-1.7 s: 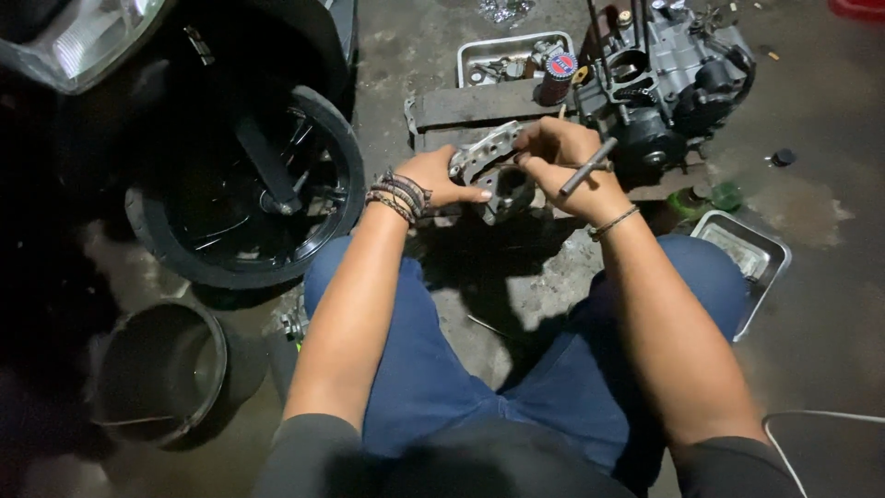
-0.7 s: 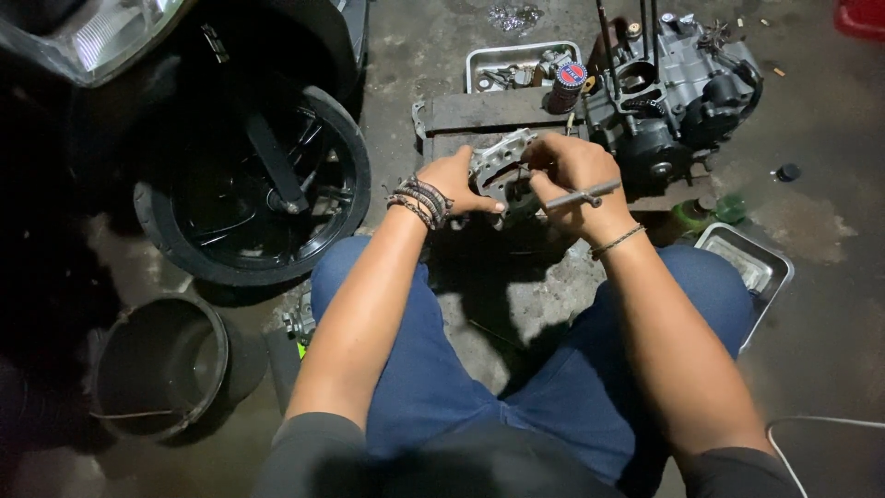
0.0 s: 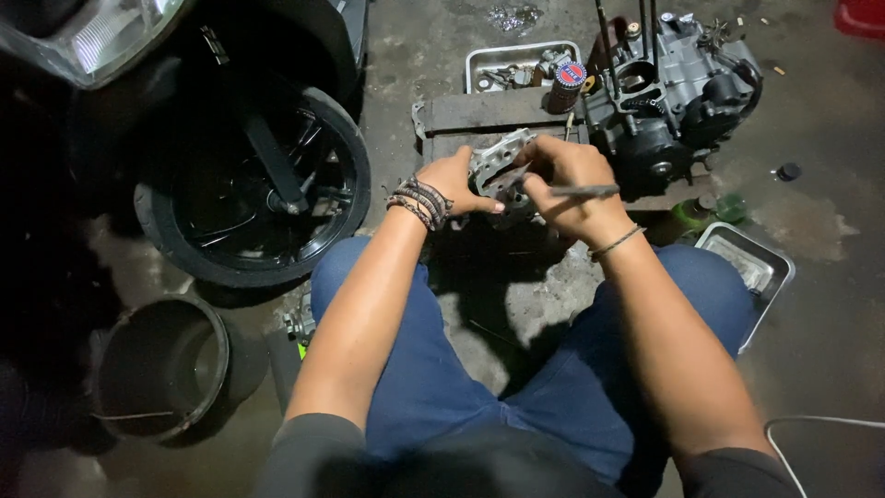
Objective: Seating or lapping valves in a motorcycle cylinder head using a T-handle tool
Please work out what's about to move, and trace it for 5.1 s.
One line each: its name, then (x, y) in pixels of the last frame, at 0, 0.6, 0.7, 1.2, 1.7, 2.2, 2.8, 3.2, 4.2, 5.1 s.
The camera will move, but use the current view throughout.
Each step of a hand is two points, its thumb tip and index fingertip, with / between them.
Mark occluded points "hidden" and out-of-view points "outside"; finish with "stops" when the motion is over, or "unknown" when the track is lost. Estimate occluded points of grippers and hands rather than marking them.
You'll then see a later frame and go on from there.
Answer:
silver motorcycle cylinder head: (503, 177) (505, 177) (504, 176) (508, 178) (499, 169) (500, 173) (500, 158) (500, 171) (507, 176) (501, 179)
metal T-handle tool: (570, 187) (577, 192) (585, 185) (586, 187) (562, 194) (570, 180) (529, 214) (560, 191) (576, 189) (565, 206)
right hand: (531, 178)/(521, 168) (541, 179)/(530, 165) (538, 181)/(527, 170) (556, 169)/(550, 160) (516, 187)/(509, 177) (521, 175)/(516, 169) (495, 200)/(489, 190) (522, 177)/(515, 171) (547, 171)/(538, 158) (526, 185)/(519, 179)

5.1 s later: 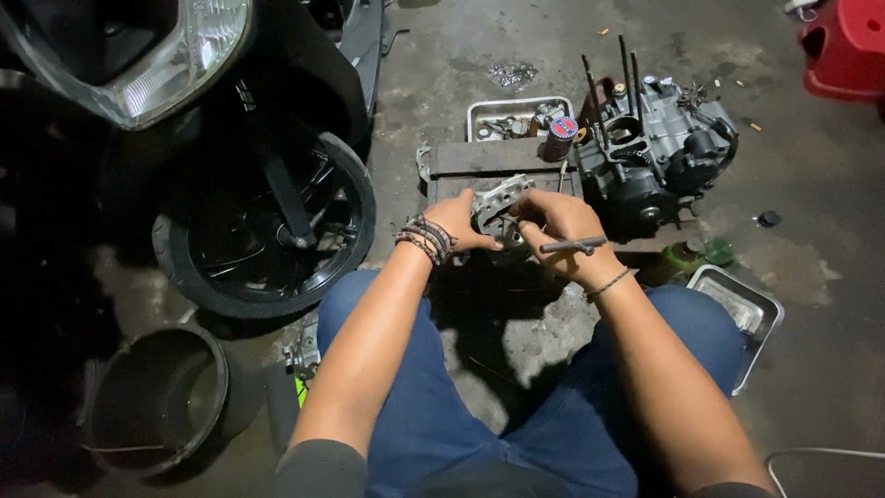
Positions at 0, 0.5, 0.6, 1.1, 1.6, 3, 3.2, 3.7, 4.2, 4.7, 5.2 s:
silver motorcycle cylinder head: (501, 216) (501, 215) (501, 215) (502, 215) (505, 214) (508, 213) (509, 213) (491, 193) (473, 193) (485, 190) (487, 200)
metal T-handle tool: (561, 242) (561, 251) (558, 253) (558, 248) (563, 250) (599, 263) (593, 263) (595, 270) (592, 273) stops
left hand: (499, 246)/(468, 206) (497, 246)/(495, 183) (500, 246)/(495, 184) (495, 248)/(503, 177) (500, 245)/(492, 163) (506, 221)/(482, 181) (508, 206)/(485, 186) (469, 165)/(455, 195) (452, 169)/(425, 173) (500, 218)/(476, 160) (449, 237)/(494, 162)
right hand: (526, 222)/(519, 217) (526, 224)/(518, 222) (524, 228)/(520, 223) (527, 223)/(523, 219) (533, 206)/(532, 220) (571, 248)/(570, 247) (566, 250)/(579, 255) (569, 251)/(573, 256) (564, 247)/(559, 250) (549, 242)/(549, 244) (553, 250)/(552, 246)

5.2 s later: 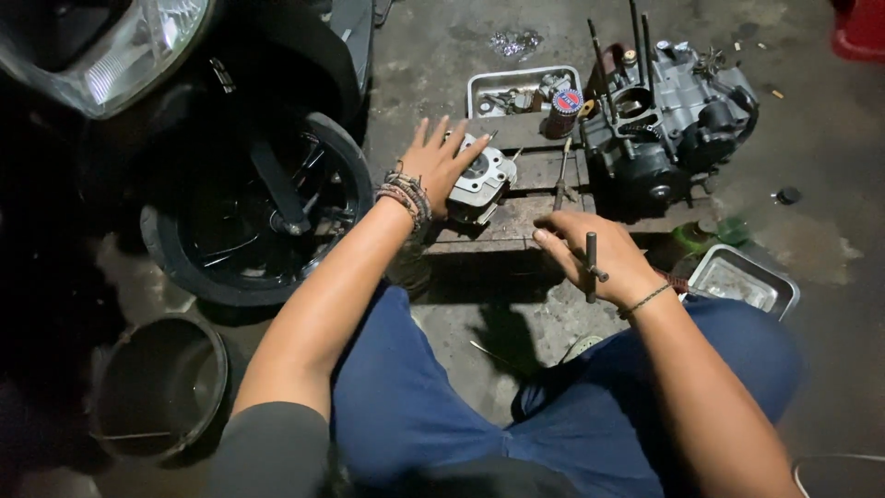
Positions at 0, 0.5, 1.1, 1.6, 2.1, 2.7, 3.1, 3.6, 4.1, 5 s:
silver motorcycle cylinder head: (480, 178) (483, 175) (477, 171) (496, 179) (498, 181) (498, 180) (493, 179) (495, 183) (498, 179) (495, 188)
metal T-handle tool: (582, 260) (581, 257) (601, 234) (570, 230) (541, 233) (538, 234) (535, 256) (559, 270) (553, 257) (563, 234)
left hand: (442, 217)/(486, 137) (471, 207)/(472, 138) (488, 191)/(453, 140) (503, 184)/(466, 155) (506, 185)/(470, 159) (516, 191)/(477, 160) (490, 212)/(470, 130) (487, 230)/(478, 151) (486, 221)/(477, 145) (478, 232)/(474, 153)
right hand: (541, 232)/(542, 228) (537, 231)/(540, 225) (567, 196)/(555, 196) (546, 181)/(542, 170) (521, 205)/(527, 176) (525, 201)/(530, 175) (520, 228)/(518, 199) (526, 220)/(519, 195) (514, 221)/(518, 193) (525, 191)/(515, 179)

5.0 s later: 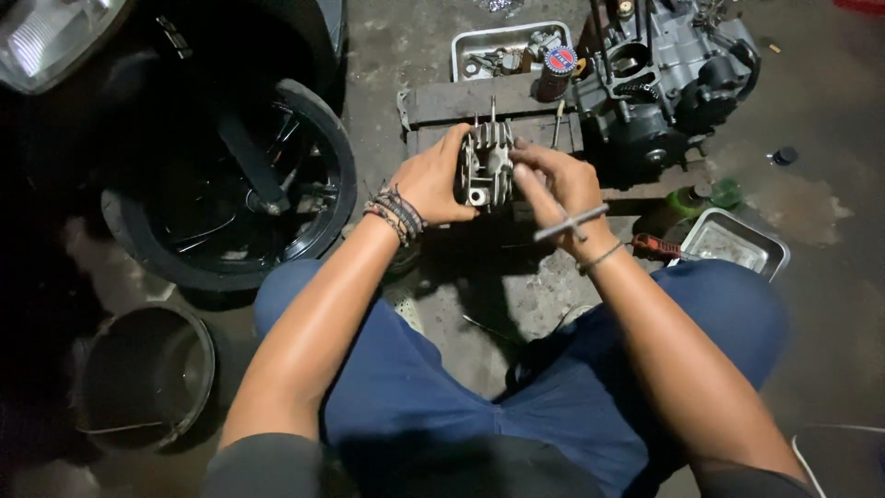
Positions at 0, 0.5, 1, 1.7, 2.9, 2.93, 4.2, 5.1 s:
silver motorcycle cylinder head: (488, 166) (482, 167) (485, 161) (482, 157) (483, 151) (483, 151) (472, 120) (483, 152)
metal T-handle tool: (563, 214) (536, 230) (551, 243) (562, 248) (556, 243) (553, 243) (527, 174) (543, 116)
left hand: (471, 213)/(465, 128) (466, 216)/(463, 132) (473, 209)/(464, 126) (480, 195)/(454, 118) (477, 137)/(441, 121) (477, 136)/(440, 120) (447, 85)/(452, 139) (431, 84)/(448, 62)
right hand: (521, 168)/(510, 155) (513, 196)/(505, 170) (519, 207)/(509, 188) (536, 238)/(526, 219) (532, 223)/(519, 159) (531, 224)/(518, 158) (496, 159)/(501, 103) (506, 131)/(499, 96)

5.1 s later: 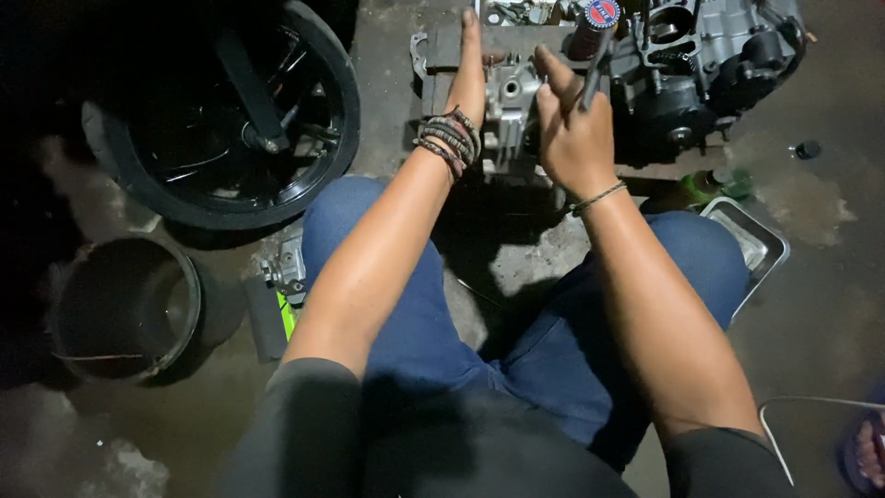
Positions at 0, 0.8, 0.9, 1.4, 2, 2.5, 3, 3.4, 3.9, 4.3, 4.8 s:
silver motorcycle cylinder head: (512, 113) (527, 122) (530, 123) (535, 120) (524, 122) (512, 117) (515, 110) stops
metal T-handle tool: (588, 76) (600, 61) (605, 63) (672, 147) (602, 181) (604, 205) (600, 205) (599, 208) (587, 213) (586, 208) (581, 205)
left hand: (465, 30)/(481, 12) (534, 72)/(527, 39) (536, 88)/(525, 39) (529, 105)/(522, 64) (516, 98)/(513, 66) (497, 83)/(497, 70) (494, 75)/(492, 65) (493, 74)/(489, 64) (495, 76)/(495, 66) stops
right hand: (545, 90)/(542, 49) (565, 85)/(555, 53) (568, 85)/(557, 51) (601, 108)/(591, 73) (566, 139)/(555, 126) (553, 171)/(552, 165) (546, 168)/(549, 164) (541, 166)/(540, 149) (533, 166)/(533, 142) (542, 155)/(543, 149) (535, 164)/(542, 172)

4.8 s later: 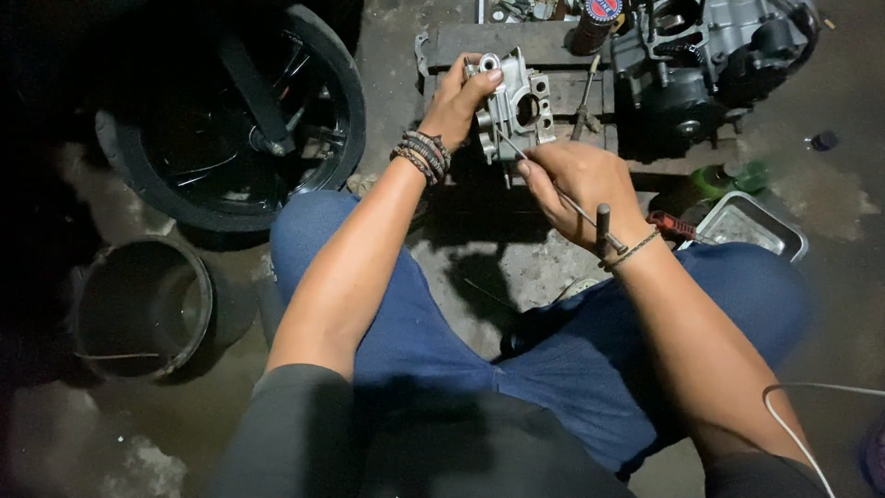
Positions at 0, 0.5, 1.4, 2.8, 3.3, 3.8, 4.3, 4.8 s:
silver motorcycle cylinder head: (513, 109) (508, 114) (493, 106) (497, 94) (494, 89) stops
metal T-handle tool: (577, 209) (572, 211) (560, 216) (575, 205) (536, 218) (542, 213) (529, 219) (527, 216)
left hand: (493, 75)/(494, 67) (489, 84)/(494, 65) (456, 70)/(460, 84) (458, 56)/(468, 68) (450, 57)/(456, 72) (448, 52)/(449, 62) stops
right hand: (529, 168)/(537, 175) (522, 171)/(533, 179) (507, 184)/(528, 191) (524, 165)/(527, 151) (503, 174)/(515, 136) (502, 163)/(509, 116) (498, 171)/(500, 119) (497, 161)/(497, 122)

